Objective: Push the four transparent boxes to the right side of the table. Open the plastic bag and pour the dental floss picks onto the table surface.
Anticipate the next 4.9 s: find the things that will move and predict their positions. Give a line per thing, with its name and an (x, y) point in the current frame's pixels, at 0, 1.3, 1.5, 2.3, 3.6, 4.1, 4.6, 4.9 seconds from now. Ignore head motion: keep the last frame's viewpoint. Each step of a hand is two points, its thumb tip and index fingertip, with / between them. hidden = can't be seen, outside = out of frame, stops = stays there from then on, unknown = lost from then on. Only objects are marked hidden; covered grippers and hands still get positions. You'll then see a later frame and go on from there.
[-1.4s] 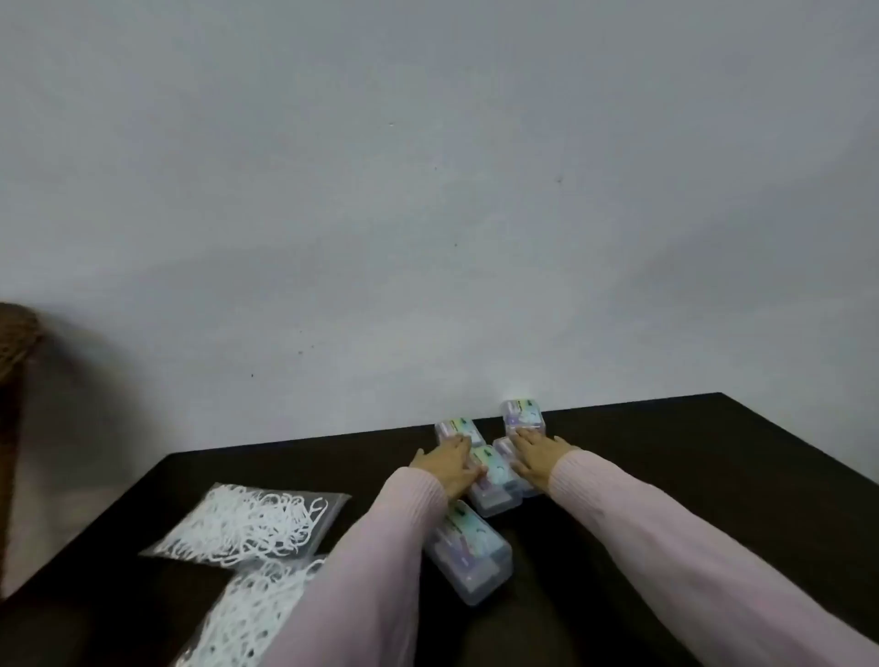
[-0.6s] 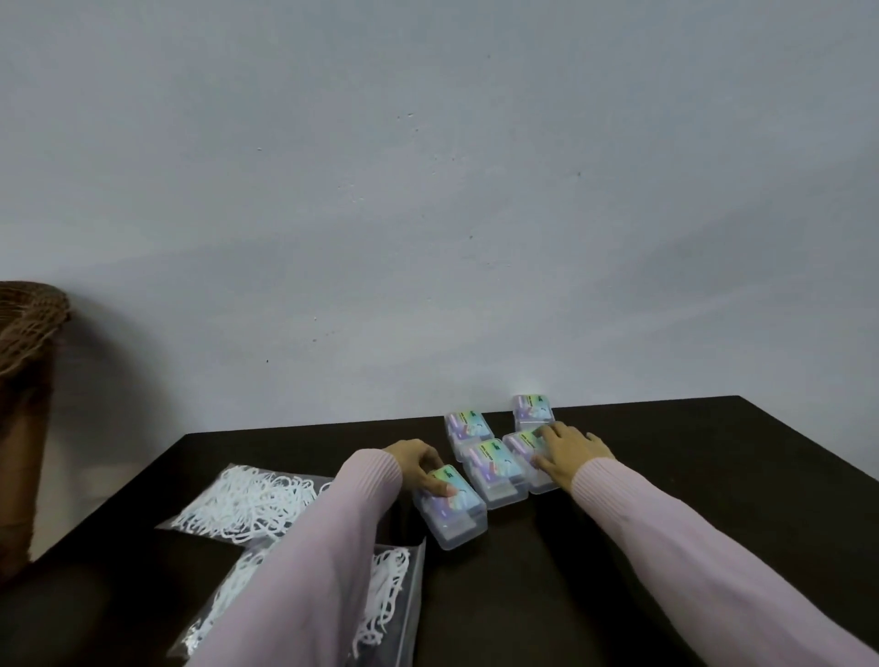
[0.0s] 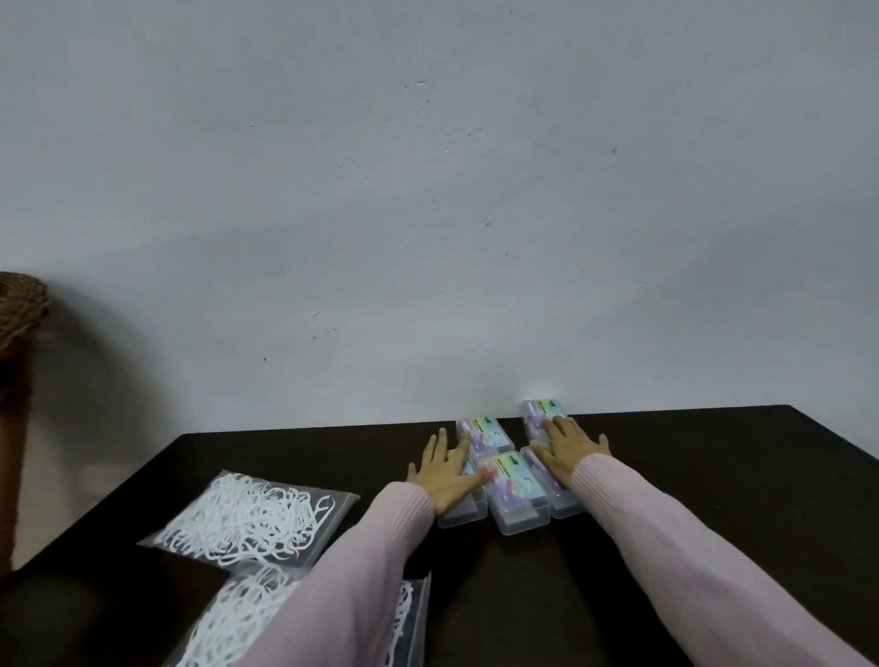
transparent plastic box with pastel label: (461, 498) (492, 496) (547, 502) (826, 552) stops
transparent plastic box with pastel label: (515, 491) (554, 502) (616, 513) outside outside stops
transparent plastic box with pastel label: (554, 483) (600, 502) (663, 512) hidden hidden hidden hidden hidden
transparent plastic box with pastel label: (483, 437) (520, 436) (574, 441) (866, 486) (837, 498) stops
transparent plastic box with pastel label: (545, 417) (566, 431) (620, 437) outside outside stops
clear zip bag of floss picks: (268, 626) (268, 626) (268, 626) (268, 626) (268, 626) (324, 622) (378, 568) (441, 511)
left hand: (496, 468)/(466, 427) (534, 471)/(514, 433) (586, 478)/(564, 438) outside/(827, 473) (420, 520)/(421, 492) (341, 584)/(351, 566) (379, 514)/(382, 507) (441, 461)/(439, 437)
right hand: (530, 443)/(542, 413) (547, 460)/(532, 434) (601, 462)/(581, 441) outside/(851, 488) (484, 529)/(475, 516) (384, 597)/(400, 581) (424, 545)/(419, 533) (490, 490)/(484, 486)

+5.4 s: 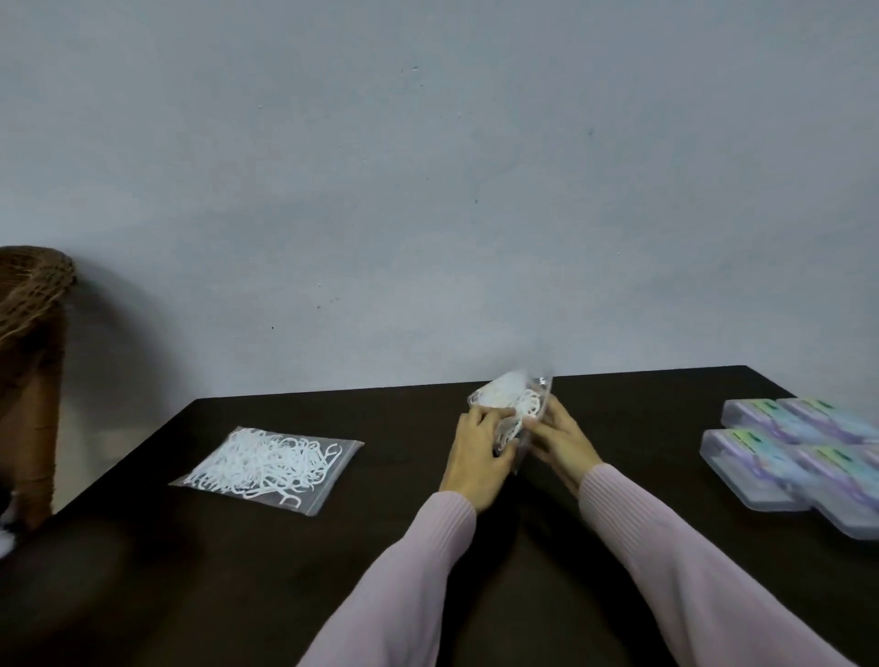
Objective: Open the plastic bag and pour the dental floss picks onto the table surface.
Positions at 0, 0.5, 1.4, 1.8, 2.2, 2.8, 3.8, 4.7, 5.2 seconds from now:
clear zip bag of floss picks: (511, 413) (498, 410) (504, 419) (503, 420) (505, 431) (499, 434) (541, 444) (478, 444) (457, 436)
bunch of white dental floss picks: hidden hidden hidden hidden hidden hidden hidden (526, 458) (502, 459)
left hand: (516, 434)/(513, 406) (514, 435)/(505, 429) (513, 439)/(510, 459) (514, 439)/(506, 462) (489, 433)/(487, 453) (474, 417)/(474, 443) (546, 493)/(524, 404) (505, 481)/(464, 394) (456, 444)/(449, 374)
right hand: (521, 417)/(517, 385) (508, 432)/(513, 412) (518, 435)/(519, 456) (516, 438)/(521, 457) (525, 435)/(535, 454) (534, 429)/(545, 445) (578, 424)/(561, 425) (535, 436)/(535, 417) (520, 473)/(509, 441)

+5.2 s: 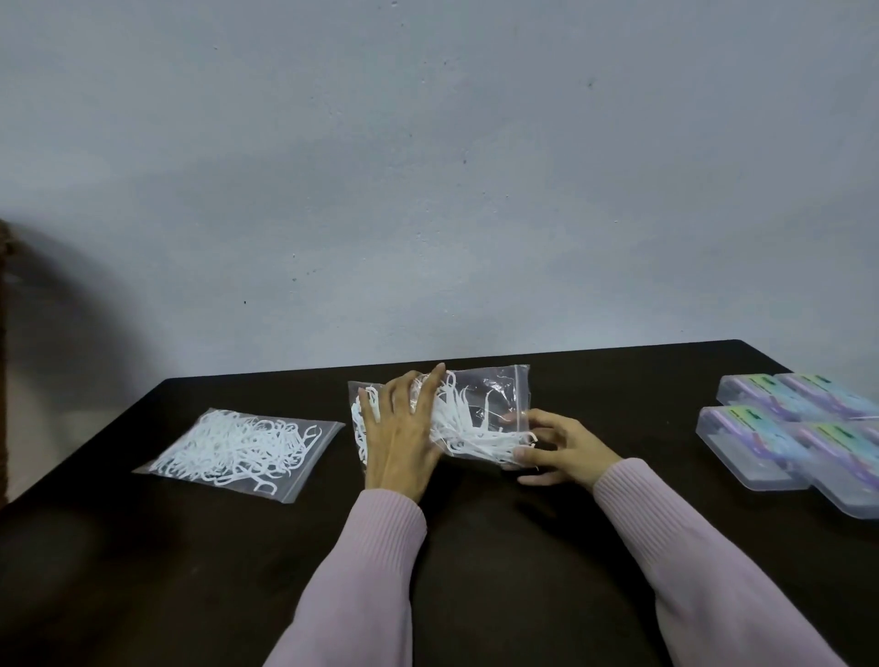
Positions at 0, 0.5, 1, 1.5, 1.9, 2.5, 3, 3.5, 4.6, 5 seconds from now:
clear zip bag of floss picks: (444, 417) (448, 419) (424, 409) (406, 402) (398, 398) (443, 408) (467, 420) (481, 424) (396, 403) (381, 398)
bunch of white dental floss picks: (492, 441) (499, 446) (519, 429) (536, 437) (526, 449) (516, 462) (516, 462) hidden (521, 433) (527, 439)
left hand: (443, 426)/(434, 351) (447, 423)/(438, 349) (422, 417)/(409, 344) (407, 414)/(381, 342) (401, 415)/(371, 341) (448, 427)/(429, 349) (447, 454)/(457, 367) (461, 456)/(474, 372) (382, 430)/(384, 353) (379, 425)/(363, 353)
right hand: (510, 456)/(499, 422) (505, 458)/(502, 445) (530, 443)/(522, 431) (550, 446)/(541, 436) (559, 450)/(537, 429) (522, 413)/(503, 411) (499, 445)/(498, 437) (499, 451)/(502, 447) (541, 432)/(543, 436) (550, 446)/(543, 417)

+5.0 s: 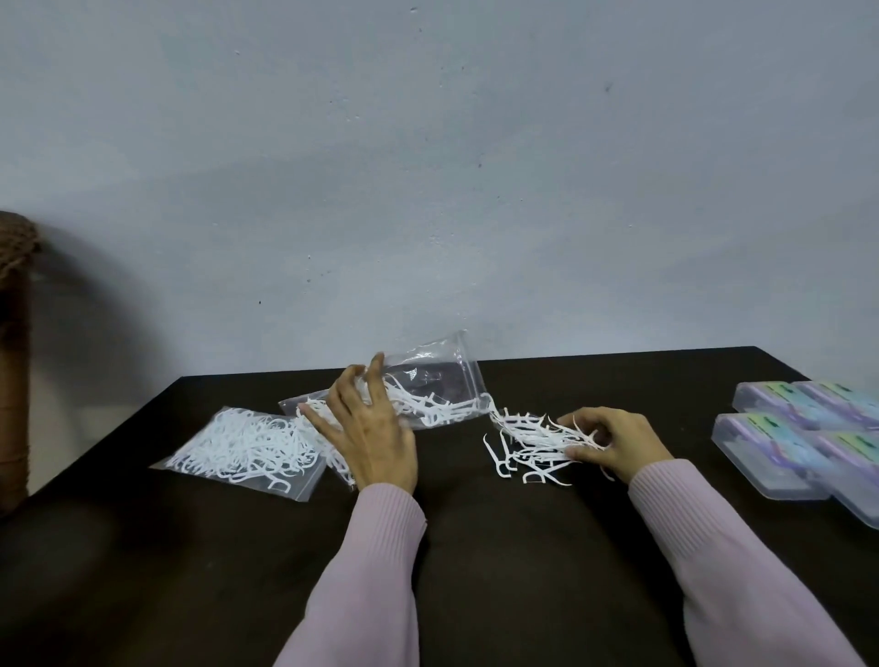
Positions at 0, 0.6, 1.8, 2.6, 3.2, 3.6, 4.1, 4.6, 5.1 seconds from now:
clear zip bag of floss picks: (394, 399) (398, 395) (488, 416) (500, 417) (502, 417) (460, 405) (427, 394) (436, 393) (491, 412)
bunch of white dental floss picks: (541, 443) (532, 452) (532, 452) (520, 446) (527, 447) (534, 435) (533, 445) (535, 461) (535, 461)
left hand: (392, 426)/(377, 354) (394, 421)/(372, 353) (491, 456)/(461, 364) (471, 431)/(451, 369) (459, 439)/(453, 367) (428, 422)/(412, 365) (392, 431)/(377, 366) (408, 422)/(383, 367) (463, 430)/(431, 364)
right hand: (563, 450)/(556, 421) (565, 430)/(566, 408) (526, 444)/(519, 421) (518, 441)/(519, 444) (514, 462)/(516, 463) (545, 427)/(548, 438) (552, 462)/(557, 443) (553, 427)/(554, 422) (531, 415)/(506, 421)

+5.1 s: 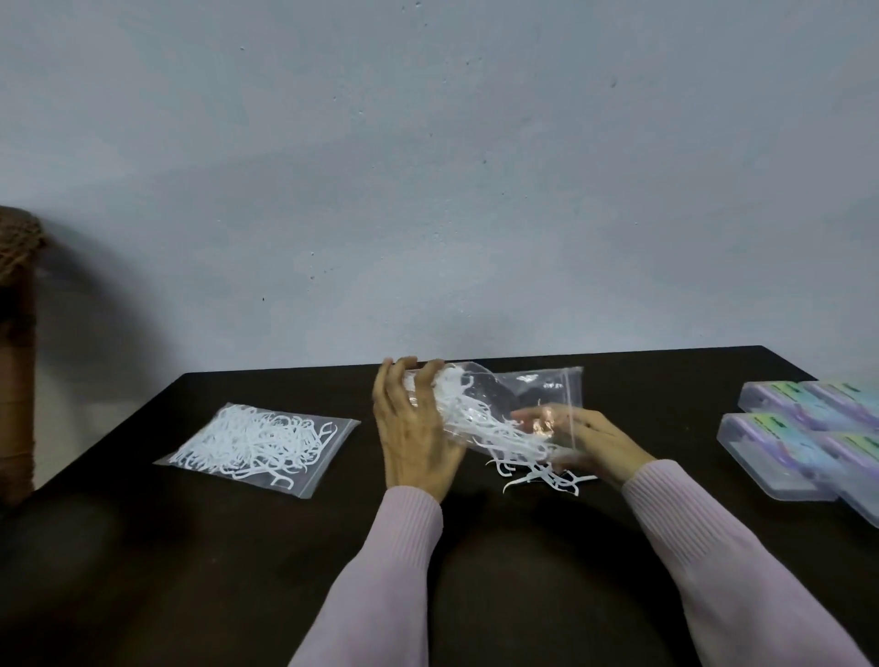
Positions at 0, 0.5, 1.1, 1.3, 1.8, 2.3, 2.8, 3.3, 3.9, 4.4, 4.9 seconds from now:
clear zip bag of floss picks: (494, 410) (520, 423) (522, 430) (502, 418) (449, 391) (450, 388) (490, 393) (508, 404) (487, 398) (501, 397) (505, 410)
bunch of white dental floss picks: (540, 465) (540, 465) (528, 448) (530, 448) (541, 444) (543, 447) (548, 461) stops
left hand: (466, 428)/(434, 362) (468, 454)/(470, 373) (484, 448)/(487, 372) (441, 438)/(449, 363) (398, 438)/(392, 362) (404, 438)/(388, 368) (463, 426)/(421, 367) (499, 452)/(452, 363) (444, 431)/(444, 379) (449, 444)/(457, 376) (426, 430)/(464, 370)
right hand: (534, 413)/(510, 419) (522, 457)/(522, 432) (520, 461)/(536, 479) (533, 447)/(538, 461) (564, 428)/(569, 438) (575, 454)/(556, 423) (572, 406)/(566, 407) (577, 416)/(553, 399) (564, 419)/(542, 393) (570, 401)/(553, 392) (526, 438)/(519, 401)

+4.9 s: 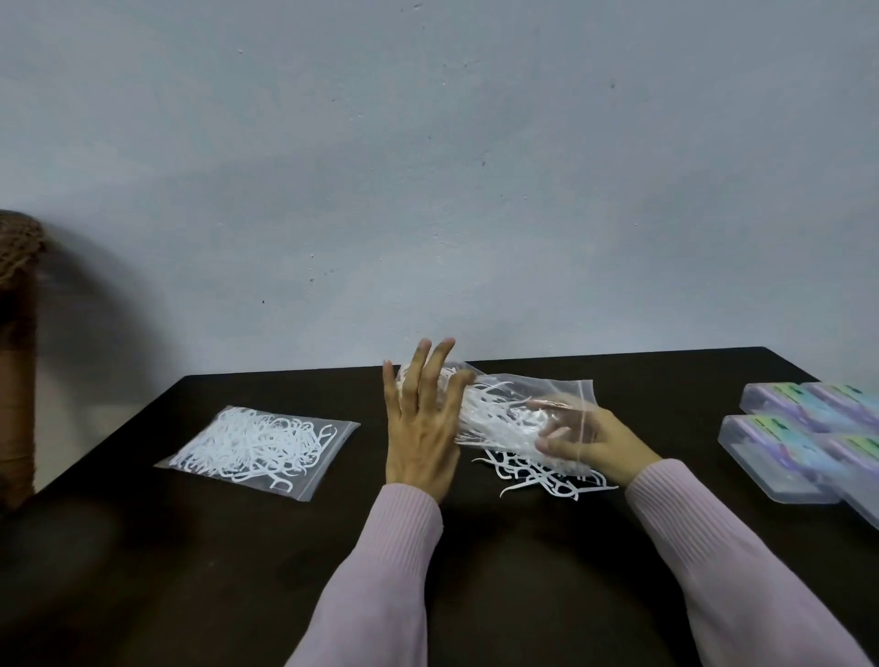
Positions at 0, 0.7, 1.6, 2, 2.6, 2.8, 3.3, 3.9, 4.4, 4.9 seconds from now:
clear zip bag of floss picks: (504, 413) (502, 417) (502, 417) (474, 405) (424, 397) (419, 391) (432, 392) (439, 395) (468, 398) (508, 417)
bunch of white dental floss picks: (547, 472) (523, 447) (523, 443) (530, 436) (547, 424) (550, 428) (540, 450) (528, 475) stops
left hand: (426, 432)/(463, 372) (425, 426)/(461, 360) (435, 433)/(462, 363) (397, 431)/(426, 362) (392, 431)/(375, 375) (386, 431)/(366, 379) (396, 431)/(377, 378) (406, 430)/(386, 379) (425, 428)/(417, 370) (456, 428)/(470, 361)
right hand: (526, 440)/(519, 403) (507, 445)/(502, 402) (510, 447)/(519, 454) (527, 431)/(526, 436) (564, 407)/(560, 417) (569, 410)/(567, 420) (560, 449)/(558, 410) (569, 444)/(543, 403) (541, 400)/(515, 412) (523, 475)/(516, 438)

